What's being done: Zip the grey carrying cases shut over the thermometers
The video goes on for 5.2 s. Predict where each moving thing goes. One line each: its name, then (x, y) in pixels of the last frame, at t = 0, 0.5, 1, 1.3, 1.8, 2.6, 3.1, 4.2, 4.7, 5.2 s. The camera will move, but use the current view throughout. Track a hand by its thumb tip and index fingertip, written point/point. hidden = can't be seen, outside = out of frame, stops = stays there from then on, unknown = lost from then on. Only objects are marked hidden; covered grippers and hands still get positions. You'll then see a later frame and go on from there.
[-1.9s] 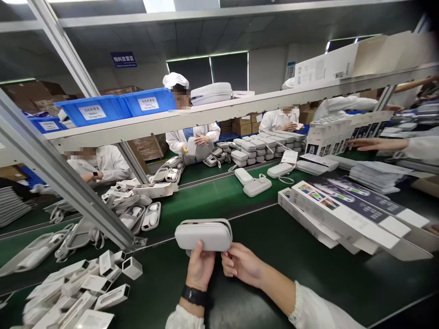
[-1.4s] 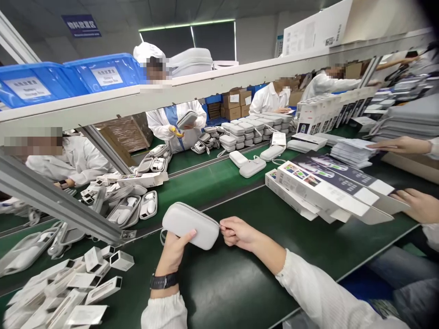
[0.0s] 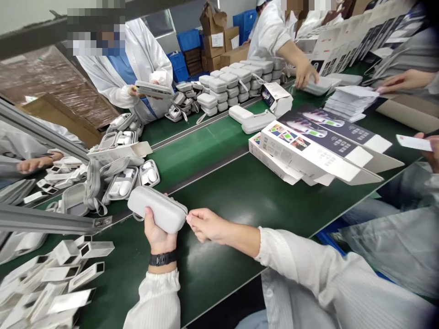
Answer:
grey zip carrying case: (158, 209) (165, 218) (140, 230) (140, 225) (186, 256) (166, 145) (318, 39) stops
grey zip carrying case: hidden hidden hidden hidden hidden (163, 155) (155, 146) outside outside (183, 240)
left hand: (144, 209)/(157, 198) (160, 201)/(164, 200) (159, 202)/(168, 199) (171, 214)/(174, 202) (197, 262)/(204, 223) (169, 204)/(173, 206) (177, 207)/(180, 207) outside/(196, 320) outside/(186, 316) (177, 220)/(188, 219)
right hand: (181, 219)/(194, 226) (188, 221)/(201, 221) (184, 222)/(199, 226) (185, 225)/(199, 226) (202, 205)/(212, 208) (209, 148)/(212, 152) (152, 153)/(156, 151) (202, 292)/(186, 290) (205, 319)/(226, 304) (206, 277)/(208, 272)

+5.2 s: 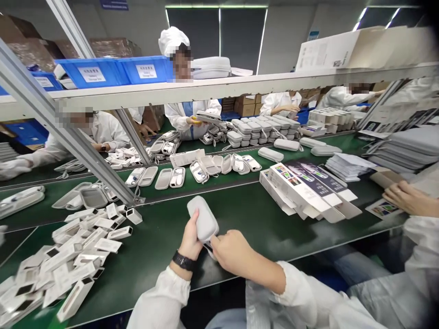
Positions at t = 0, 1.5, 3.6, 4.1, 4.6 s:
grey zip carrying case: (202, 218) (243, 170) stops
grey zip carrying case: (246, 164) (257, 150) (218, 176) (203, 190) (169, 221)
grey zip carrying case: hidden hidden (264, 135) (209, 196) (214, 208)
grey zip carrying case: hidden hidden (282, 144) (235, 177) (237, 200)
left hand: (200, 206)/(206, 209) (209, 202)/(211, 203) (214, 183)/(218, 183) unknown
right hand: (212, 248)/(213, 247) (248, 153)/(250, 154) (262, 132)/(266, 130) (231, 187)/(238, 187) (226, 198)/(229, 191)

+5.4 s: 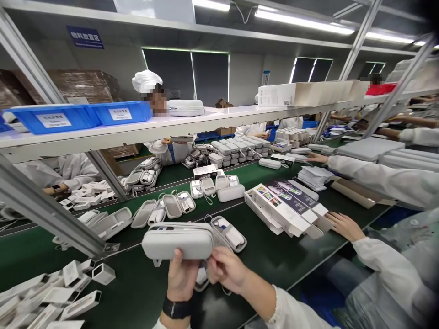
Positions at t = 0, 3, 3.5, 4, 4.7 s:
grey zip carrying case: hidden (222, 185) (207, 190) (141, 283) (134, 292)
grey zip carrying case: hidden hidden (229, 160) (199, 234) (204, 231)

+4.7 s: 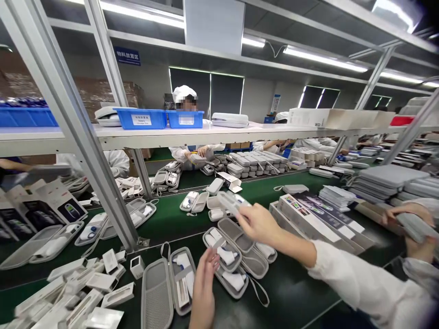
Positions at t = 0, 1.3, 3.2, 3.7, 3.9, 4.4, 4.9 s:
grey zip carrying case: (235, 206) (260, 219) (271, 228) stops
grey zip carrying case: (194, 202) (213, 197) (285, 320) (267, 327) (258, 290) (243, 268) (235, 243)
left hand: (207, 261)/(212, 248) (204, 191)/(200, 190) (236, 314)/(237, 321) (240, 321)/(239, 323) (233, 275)/(240, 286) (211, 267)/(217, 251) (214, 252)/(209, 243)
right hand: (238, 217)/(244, 225) (274, 222)/(279, 221) outside (284, 306)/(296, 308) outside (258, 301)/(253, 291) (250, 234)/(242, 240)

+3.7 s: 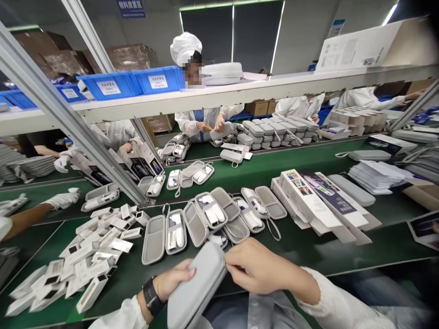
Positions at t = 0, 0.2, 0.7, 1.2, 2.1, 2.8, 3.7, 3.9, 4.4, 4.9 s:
grey zip carrying case: (197, 285) (202, 257) (187, 237) (192, 215) (190, 215) (255, 176) (294, 169) stops
grey zip carrying case: (180, 179) (180, 179) (180, 179) (180, 179) (180, 179) (180, 179) (181, 213) (169, 221) (173, 234) (205, 263)
left hand: (196, 273)/(203, 272) (201, 239)/(210, 248) (176, 231)/(188, 219) (186, 220)/(185, 212) (187, 217)/(183, 210) (179, 214)/(180, 215) (192, 218)/(191, 209) (170, 230)/(186, 216) unknown
right hand: (235, 273)/(243, 276) (219, 299)/(226, 298) (214, 263)/(214, 255) (221, 209)/(216, 212) (222, 218)/(219, 221) (235, 177)/(236, 172) (220, 208)/(217, 199) (210, 226)/(206, 232) (215, 236)/(219, 248) (218, 242)/(234, 255)

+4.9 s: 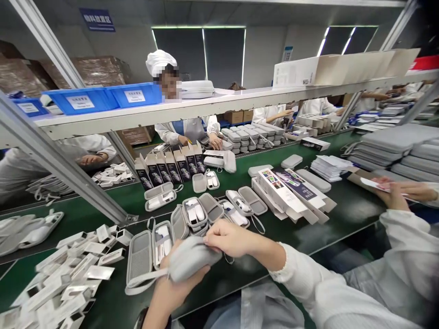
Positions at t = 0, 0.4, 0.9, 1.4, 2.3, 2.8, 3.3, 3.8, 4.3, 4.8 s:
grey zip carrying case: (193, 257) (192, 260) (184, 264) (188, 278) (204, 183) (225, 183) stops
grey zip carrying case: (160, 196) (160, 196) (160, 196) (160, 196) (160, 196) (135, 177) (148, 288) (175, 300) (158, 273) (140, 289)
left hand: (200, 264)/(188, 245) (206, 267)/(202, 249) (207, 272)/(197, 246) (216, 285)/(216, 263) (173, 250)/(175, 249) (171, 250)/(176, 251) (165, 243)/(190, 236) (168, 257)/(192, 250) (126, 266)/(159, 246) (121, 299)/(134, 271)
right hand: (206, 241)/(222, 250) (211, 243)/(225, 259) (210, 245)/(225, 261) (206, 270)/(218, 280) (214, 179)/(218, 175) (198, 179)/(198, 181) (196, 243)/(196, 244) (196, 241)/(191, 228) (188, 289)/(187, 299) (184, 278)/(196, 289)

